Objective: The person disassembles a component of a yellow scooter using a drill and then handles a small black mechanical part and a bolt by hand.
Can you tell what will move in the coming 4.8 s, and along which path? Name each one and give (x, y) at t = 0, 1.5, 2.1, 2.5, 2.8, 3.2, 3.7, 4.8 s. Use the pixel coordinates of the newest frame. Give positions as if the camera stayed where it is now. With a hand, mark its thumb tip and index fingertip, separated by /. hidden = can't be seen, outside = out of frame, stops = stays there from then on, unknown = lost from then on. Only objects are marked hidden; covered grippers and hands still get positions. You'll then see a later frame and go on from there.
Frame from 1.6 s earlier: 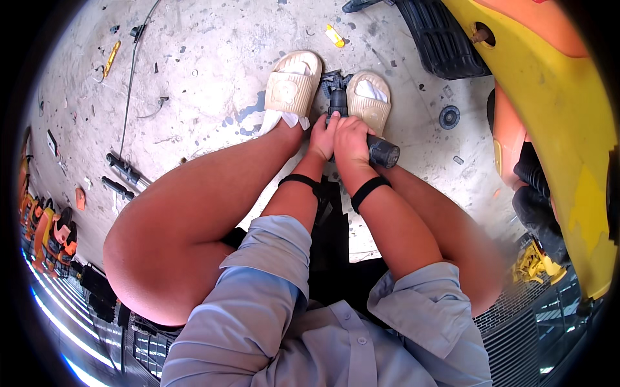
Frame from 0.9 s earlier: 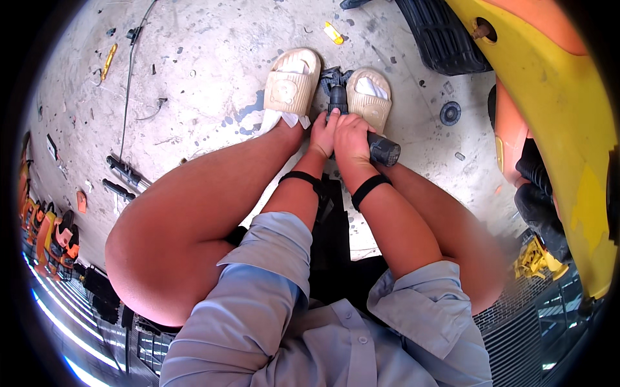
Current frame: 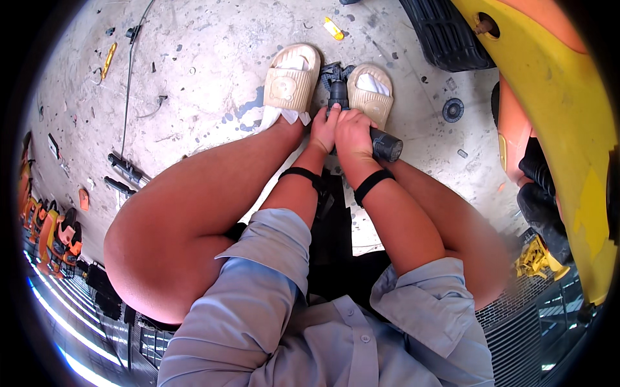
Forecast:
blue and black cordless drill: (347, 118) (347, 106) (347, 121) (350, 116) (352, 115) (352, 116) (343, 104) (337, 112)
left hand: (335, 104)/(337, 114) (344, 86)/(331, 97) (339, 102)/(334, 115) (344, 96)/(337, 112) (345, 95)/(334, 110) (343, 96)/(333, 111) (338, 83)/(336, 101) (334, 91)/(315, 101)
right hand: (348, 124)/(355, 115) (353, 111)/(358, 104) (356, 126)/(360, 116) (364, 118)/(366, 114) (364, 116)/(366, 113) (365, 118)/(366, 116) (362, 111)/(361, 106) (343, 123)/(350, 115)

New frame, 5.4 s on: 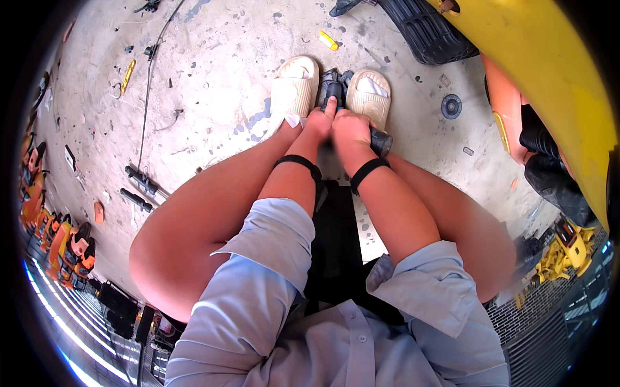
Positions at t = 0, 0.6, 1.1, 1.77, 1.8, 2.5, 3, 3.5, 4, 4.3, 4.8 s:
blue and black cordless drill: (339, 114) (352, 118) (348, 116) (347, 107) (347, 107) (357, 102) (350, 105) (364, 112) (361, 113) (355, 128) (340, 122)
left hand: (335, 96)/(322, 113) (342, 98)/(336, 117) (339, 94)/(337, 114) (336, 86)/(340, 107) (335, 85)/(342, 107) (336, 83)/(348, 103) (334, 81)/(340, 103) (350, 92)/(348, 114) (337, 108)/(332, 114) (340, 118)/(335, 122) (339, 121)/(319, 115)
right hand: (346, 126)/(349, 114) (361, 119)/(363, 113) (361, 118)/(362, 116) (360, 109)/(360, 103) (360, 110)/(360, 104) (363, 98)/(363, 93) (361, 103)/(362, 94) (376, 109)/(378, 106) (384, 127)/(382, 115) (373, 150)/(373, 137) (347, 146)/(355, 131)

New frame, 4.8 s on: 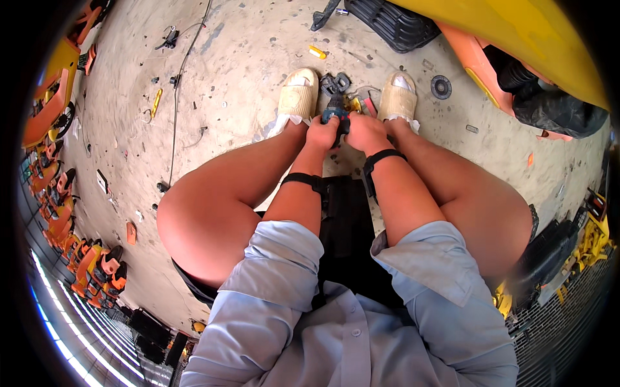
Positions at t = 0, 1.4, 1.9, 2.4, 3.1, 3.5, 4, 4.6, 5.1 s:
blue and black cordless drill: (340, 118) (309, 84) (313, 78) (324, 93) (335, 109) (341, 111) (340, 115) (345, 117) (349, 119)
left hand: (338, 116)/(323, 116) (303, 48)/(291, 62) (318, 33)/(302, 48) (323, 69)/(301, 83) (334, 99)/(322, 114) (339, 106)/(321, 119) (341, 114)/(324, 124) (344, 116)/(331, 127) (352, 117)/(337, 126)
right hand: (349, 138)/(355, 124) (290, 90)/(292, 103) (288, 73)/(288, 88) (304, 111)/(304, 113) (332, 131)/(334, 131) (343, 137)/(346, 134) (342, 139)/(346, 133) (354, 138)/(356, 130) (357, 137)/(359, 131)

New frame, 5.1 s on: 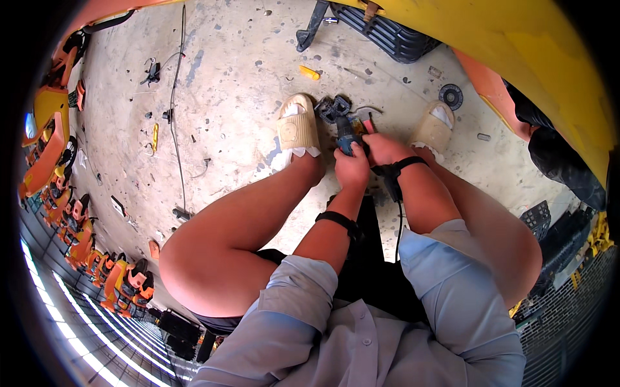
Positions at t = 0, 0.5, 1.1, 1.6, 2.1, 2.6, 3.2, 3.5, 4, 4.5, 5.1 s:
blue and black cordless drill: (352, 141) (355, 142) (358, 143) (361, 142) (364, 141) (368, 141) (371, 140) (380, 129) (356, 148) (349, 157) (326, 137)
left hand: (355, 142)/(340, 149) (358, 144)/(344, 149) (361, 144)/(349, 150) (363, 144)/(353, 152) (366, 144)/(359, 153) (368, 145)/(364, 154) (371, 146)/(369, 156) (379, 133)/(386, 148) (350, 147)/(356, 153) (348, 148)/(343, 165) (329, 137)/(312, 149)
right hand: (362, 160)/(364, 153) (372, 161)/(371, 148) (376, 157)/(374, 146) (383, 151)/(379, 144) (386, 149)/(382, 142) (388, 145)/(382, 140) (387, 140)/(382, 135) (381, 117)/(386, 118) (375, 160)/(374, 153) (357, 182)/(359, 178) (314, 167)/(314, 167)

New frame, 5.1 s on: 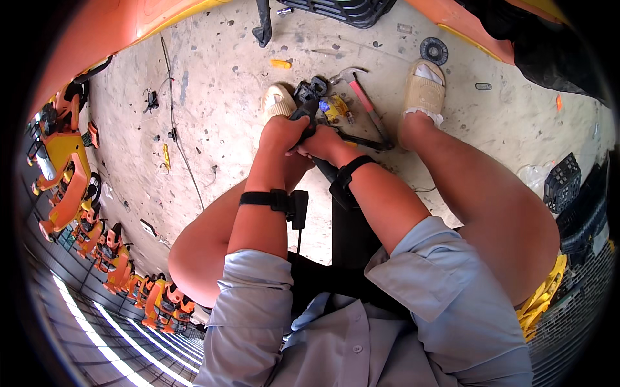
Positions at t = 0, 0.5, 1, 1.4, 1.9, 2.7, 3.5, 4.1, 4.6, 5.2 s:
blue and black cordless drill: (307, 119) (303, 115) (298, 110) (316, 120) (334, 123) (342, 126) (350, 121) (354, 117) (358, 115) (354, 118)
left hand: (308, 119)/(296, 134) (308, 108)/(294, 120) (304, 102)/(293, 112) (314, 109)/(307, 129) (331, 118)/(332, 136) (339, 124)/(335, 140) (348, 118)/(351, 133) (351, 110)/(359, 126) (352, 112)/(366, 125) (348, 119)/(360, 129)
right hand: (301, 151)/(303, 151) (294, 140)/(294, 140) (281, 131)/(281, 127) (318, 146)/(320, 145) (350, 137)/(350, 130) (355, 128)/(355, 127) (363, 120)/(363, 121) (369, 114)/(368, 115) (371, 109)/(368, 108) (371, 118)/(365, 113)

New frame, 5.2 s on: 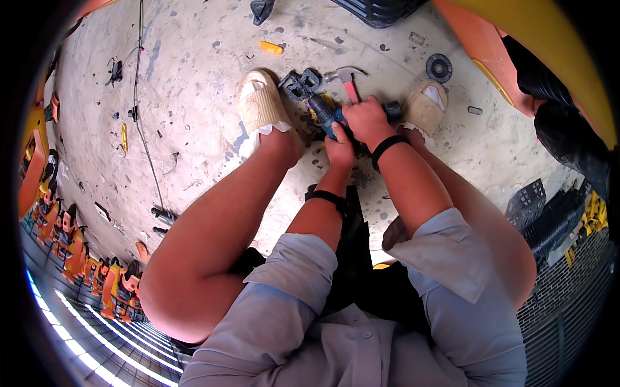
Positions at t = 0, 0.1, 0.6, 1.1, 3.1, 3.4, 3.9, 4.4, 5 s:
blue and black cordless drill: (338, 119) (336, 123) (324, 131) (318, 133) (289, 119) (285, 118) (296, 129) (313, 126) (321, 129)
left hand: (334, 119)/(341, 131) (331, 122)/(341, 133) (321, 130)/(326, 141) (316, 132)/(314, 145) (293, 116)/(269, 121) (290, 116)/(266, 121) (301, 119)/(278, 134) (316, 121)/(291, 134) (326, 126)/(309, 144)
right hand: (356, 121)/(352, 115) (352, 125)/(350, 121) (341, 138)/(340, 132) (331, 144)/(331, 139) (271, 143)/(277, 144) (263, 139)/(275, 137) (288, 152)/(296, 143) (313, 158)/(314, 148) (336, 152)/(335, 140)

